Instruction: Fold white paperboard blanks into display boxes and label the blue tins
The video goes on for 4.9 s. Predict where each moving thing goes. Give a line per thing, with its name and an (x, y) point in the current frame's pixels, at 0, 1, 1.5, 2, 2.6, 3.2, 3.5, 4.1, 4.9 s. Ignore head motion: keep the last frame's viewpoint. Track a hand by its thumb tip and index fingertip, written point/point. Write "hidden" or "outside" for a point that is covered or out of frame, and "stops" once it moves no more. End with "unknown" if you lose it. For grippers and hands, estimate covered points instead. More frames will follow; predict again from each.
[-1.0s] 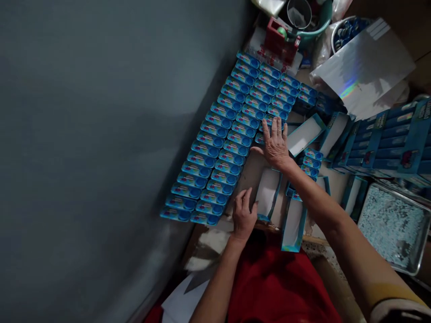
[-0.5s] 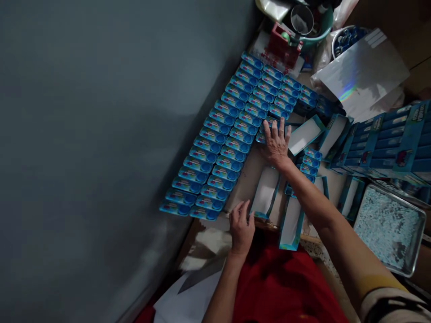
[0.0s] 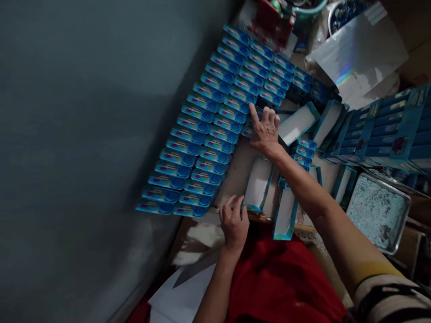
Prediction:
bunch of blue candy boxes: (258, 124) (315, 183) (325, 179) stops
bunch of blue candy boxes: (273, 90) (273, 90) (273, 90) (275, 97) (277, 110) (323, 210) (321, 205) stops
left hand: (244, 204)/(244, 196) (305, 212)/(306, 211) (301, 219)/(302, 215) (253, 222)/(262, 217) (277, 233)/(283, 230) (311, 219)/(306, 210) (309, 225)/(309, 207) (311, 219)/(310, 205) (251, 214)/(248, 209)
right hand: (249, 132)/(251, 102) (317, 191)/(317, 170) (299, 139)/(308, 115) unknown

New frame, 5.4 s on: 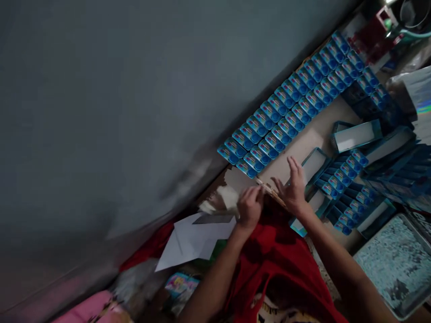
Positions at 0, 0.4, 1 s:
left hand: (266, 188)/(267, 186) (257, 162)/(259, 151) (233, 180)/(233, 174)
right hand: (276, 176)/(289, 156) (249, 177)/(262, 158) (242, 174)/(249, 151)

